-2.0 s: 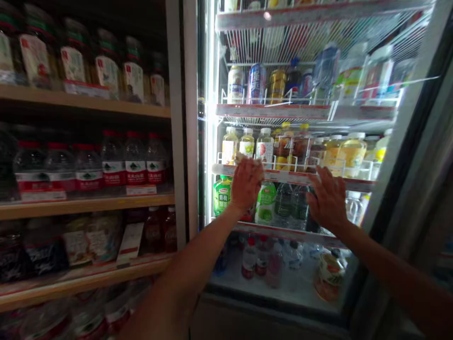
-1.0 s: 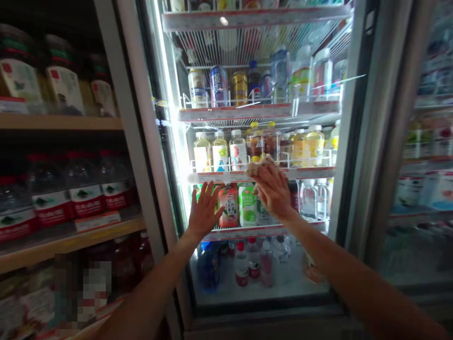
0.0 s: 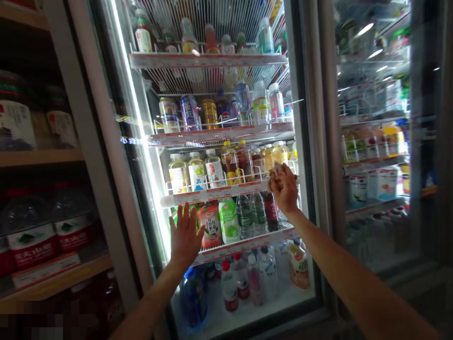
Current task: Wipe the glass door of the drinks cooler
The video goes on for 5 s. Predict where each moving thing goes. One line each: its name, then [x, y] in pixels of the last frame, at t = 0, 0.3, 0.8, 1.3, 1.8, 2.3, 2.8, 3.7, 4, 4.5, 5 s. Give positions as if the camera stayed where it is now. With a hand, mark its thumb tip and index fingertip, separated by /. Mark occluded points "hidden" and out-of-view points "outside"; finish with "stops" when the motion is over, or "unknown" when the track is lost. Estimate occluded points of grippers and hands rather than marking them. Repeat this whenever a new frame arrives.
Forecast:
small beige cleaning cloth: [280, 175] [284, 160] [266, 179] [263, 195] [296, 190] [226, 222] [209, 193] [209, 241] [230, 248] [266, 199] [270, 215]
left hand: [203, 225]/[194, 208] [203, 226]/[194, 207] [204, 226]/[194, 207] [206, 228]/[197, 209] [212, 235]/[201, 216] [201, 246]/[199, 228] [177, 262]/[170, 243] [177, 267]/[173, 246] [203, 261]/[203, 240] [228, 250]/[228, 230] [231, 245]/[231, 226]
right hand: [274, 181]/[273, 176] [277, 169]/[274, 157] [269, 188]/[270, 172] [261, 205]/[255, 191] [285, 202]/[293, 186] [236, 222]/[219, 215] [212, 219]/[200, 205] [216, 241]/[198, 239] [238, 245]/[221, 245] [264, 221]/[256, 207] [276, 221]/[270, 207]

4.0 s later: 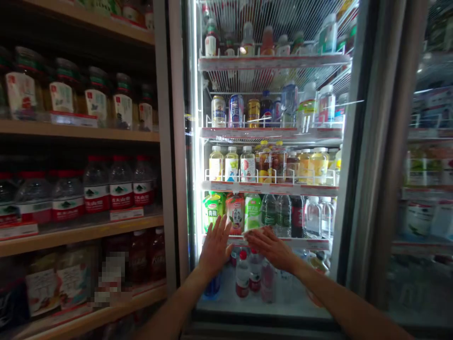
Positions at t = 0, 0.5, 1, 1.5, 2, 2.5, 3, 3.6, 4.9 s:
small beige cleaning cloth: [253, 235] [296, 200] [297, 216] [320, 201] [295, 187] [282, 180] [270, 174] [277, 157] [230, 149]
left hand: [228, 239]/[231, 222] [251, 237]/[254, 219] [254, 233]/[256, 217] [247, 222]/[245, 204] [240, 209]/[235, 192] [235, 203]/[227, 186] [230, 202]/[221, 183] [222, 195]/[214, 177] [232, 164]/[235, 150]
right hand: [261, 235]/[246, 230] [290, 220]/[285, 205] [302, 224]/[300, 209] [306, 212]/[311, 195] [297, 198]/[297, 180] unknown

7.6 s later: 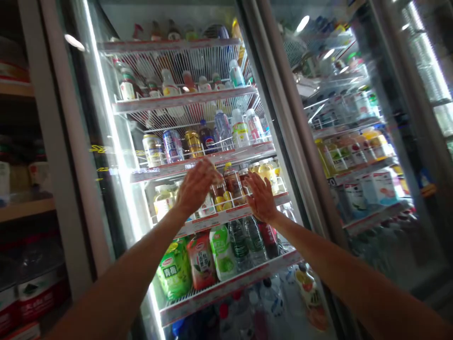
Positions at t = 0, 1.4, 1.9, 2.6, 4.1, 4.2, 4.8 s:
small beige cleaning cloth: [210, 171] [279, 194] [242, 227] [159, 236] [236, 242] [226, 207] [240, 210]
left hand: [214, 187]/[221, 177] [277, 206]/[285, 197] [239, 242]/[251, 233] [164, 264]/[174, 252] [231, 249]/[243, 239] [227, 230]/[237, 219] [230, 245]/[227, 221]
right hand: [249, 194]/[247, 176] [308, 200]/[303, 181] [274, 225]/[265, 208] [233, 254]/[223, 238] [269, 252]/[260, 233] [275, 250]/[266, 231] [233, 228]/[230, 210]

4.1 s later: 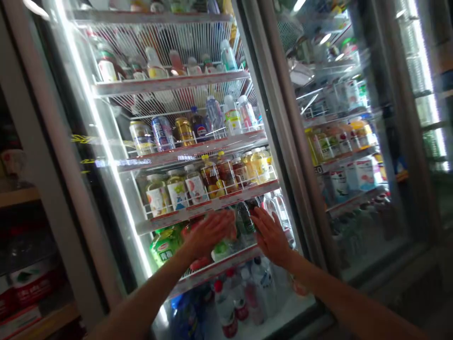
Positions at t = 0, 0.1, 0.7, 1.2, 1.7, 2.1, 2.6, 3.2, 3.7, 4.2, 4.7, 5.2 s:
small beige cleaning cloth: [228, 225] [219, 192] [232, 195] [223, 218] [273, 196] [271, 188] [269, 179] [239, 173] [254, 141] [180, 172] [155, 145] [110, 245]
left hand: [223, 231]/[235, 222] [220, 214]/[229, 204] [223, 227]/[219, 205] [194, 237]/[181, 220] [194, 237]/[181, 221] [194, 237]/[181, 221] [194, 237]/[181, 220] [166, 214]/[150, 197] [155, 207]/[143, 191] [137, 204]/[121, 188] [104, 224]/[97, 205] [88, 266]/[83, 243]
right hand: [259, 232]/[251, 216] [264, 230]/[256, 214] [225, 212]/[223, 196] [237, 227]/[227, 215] [267, 208]/[261, 197] [272, 193]/[271, 185] [254, 193]/[254, 177] [242, 176]/[234, 163] [244, 149]/[246, 132] [194, 173]/[178, 160] [151, 170]/[140, 152] [127, 252]/[99, 251]

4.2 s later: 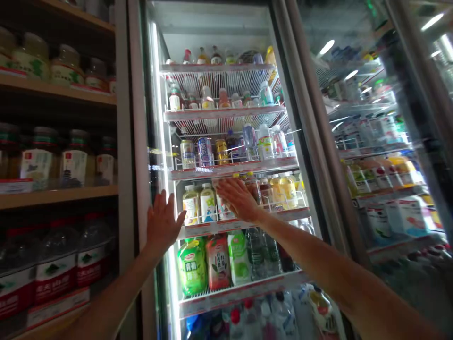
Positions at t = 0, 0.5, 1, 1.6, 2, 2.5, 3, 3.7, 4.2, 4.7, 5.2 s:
small beige cleaning cloth: [224, 187] [207, 162] [159, 243] [224, 216] [252, 216] [271, 264] [331, 242] [302, 264] [278, 277] [248, 286] [205, 258]
left hand: [184, 210]/[174, 194] [159, 223]/[156, 206] [142, 258]/[140, 237] [194, 281]/[197, 258] [219, 276]/[220, 252] [248, 283]/[253, 262] [262, 293]/[265, 272] [246, 308]/[248, 284] [237, 316]/[240, 288] [212, 320]/[212, 291] [173, 336]/[169, 305]
right hand: [235, 190]/[225, 177] [200, 182]/[196, 166] [170, 253]/[150, 246] [225, 248]/[215, 235] [253, 244]/[246, 228] [280, 266]/[266, 257] [313, 258]/[317, 243] [287, 278]/[287, 262] [281, 291]/[279, 273] [254, 296]/[242, 282] [209, 282]/[199, 265]

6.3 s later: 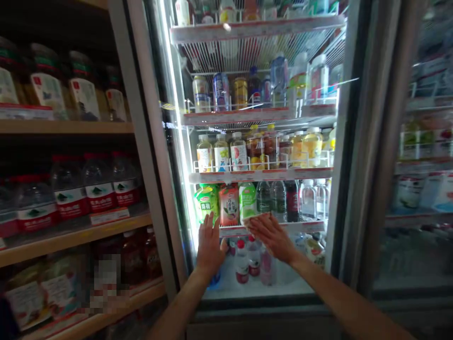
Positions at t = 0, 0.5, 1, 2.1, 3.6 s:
small beige cleaning cloth: [255, 224] [341, 182] [276, 187] [243, 140] [265, 123]
left hand: [221, 235]/[220, 217] [250, 220]/[255, 202] [243, 198]/[240, 181] [202, 184]/[197, 169] [201, 158]/[193, 142]
right hand: [263, 224]/[249, 217] [323, 198]/[333, 182] [283, 191]/[276, 177] [234, 165]/[228, 146] [267, 129]/[262, 111]

